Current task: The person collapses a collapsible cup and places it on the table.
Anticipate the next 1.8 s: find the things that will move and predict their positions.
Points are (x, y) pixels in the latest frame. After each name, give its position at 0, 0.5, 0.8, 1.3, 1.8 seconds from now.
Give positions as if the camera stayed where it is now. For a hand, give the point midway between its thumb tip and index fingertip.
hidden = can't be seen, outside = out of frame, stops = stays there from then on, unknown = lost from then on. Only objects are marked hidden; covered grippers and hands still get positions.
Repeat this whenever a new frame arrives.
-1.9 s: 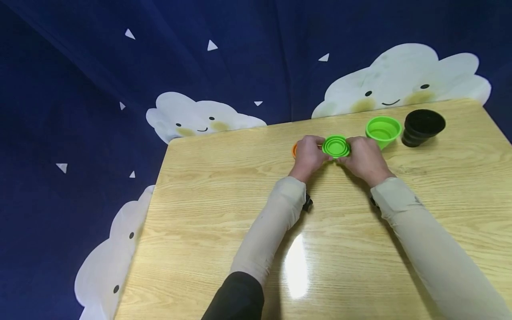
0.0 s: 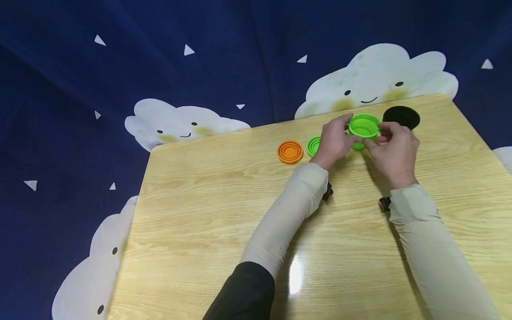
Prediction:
green collapsible cup: (363, 130) (363, 130) (360, 130) (348, 133) (338, 136)
left hand: (358, 125) (357, 128) (354, 127) (345, 132) (333, 138)
right hand: (374, 131) (372, 131) (369, 128) (361, 133) (351, 136)

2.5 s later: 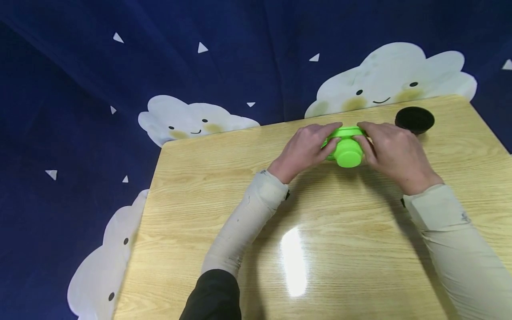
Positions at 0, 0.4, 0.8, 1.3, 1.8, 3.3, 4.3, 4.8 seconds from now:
green collapsible cup: (348, 146) (353, 140) (355, 137) (343, 123) (347, 123) (340, 124) stops
left hand: (342, 133) (343, 132) (344, 149) (334, 129) (340, 134) (326, 125) (334, 118) (333, 121)

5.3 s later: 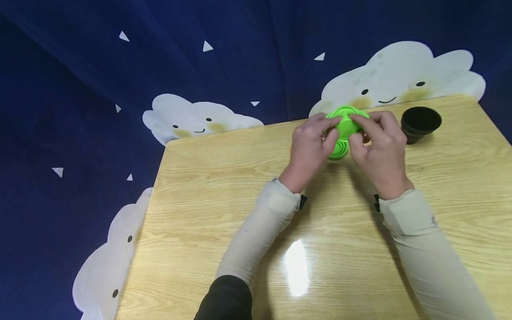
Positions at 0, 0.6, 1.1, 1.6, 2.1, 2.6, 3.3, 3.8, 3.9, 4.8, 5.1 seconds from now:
green collapsible cup: (347, 123) (347, 123) (348, 125) (349, 122) (345, 126) (351, 122) (357, 123) (363, 128) (365, 129) (370, 139) (371, 138)
left hand: (338, 123) (334, 116) (333, 121) (335, 123) (335, 128) (342, 128) (349, 129) (354, 132) (356, 133) (361, 142) (363, 144)
right hand: (360, 122) (367, 119) (365, 120) (363, 117) (360, 125) (360, 127) (365, 128) (372, 132) (373, 134) (376, 147) (376, 148)

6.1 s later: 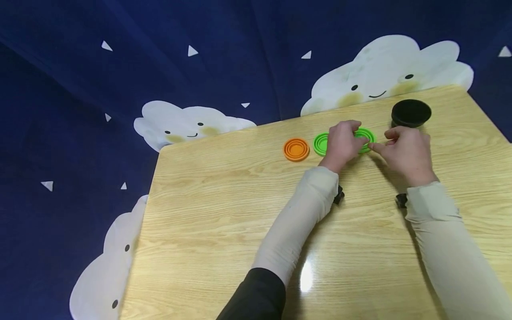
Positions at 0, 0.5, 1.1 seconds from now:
left hand: (366, 130) (392, 118) (405, 117)
right hand: (381, 140) (423, 127) (421, 119)

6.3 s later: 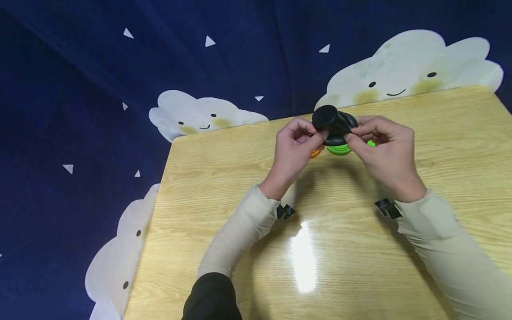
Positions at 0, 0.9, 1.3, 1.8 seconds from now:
black collapsible cup: (334, 124) (339, 133) stops
right hand: (352, 134) (361, 122) (356, 125) (356, 129)

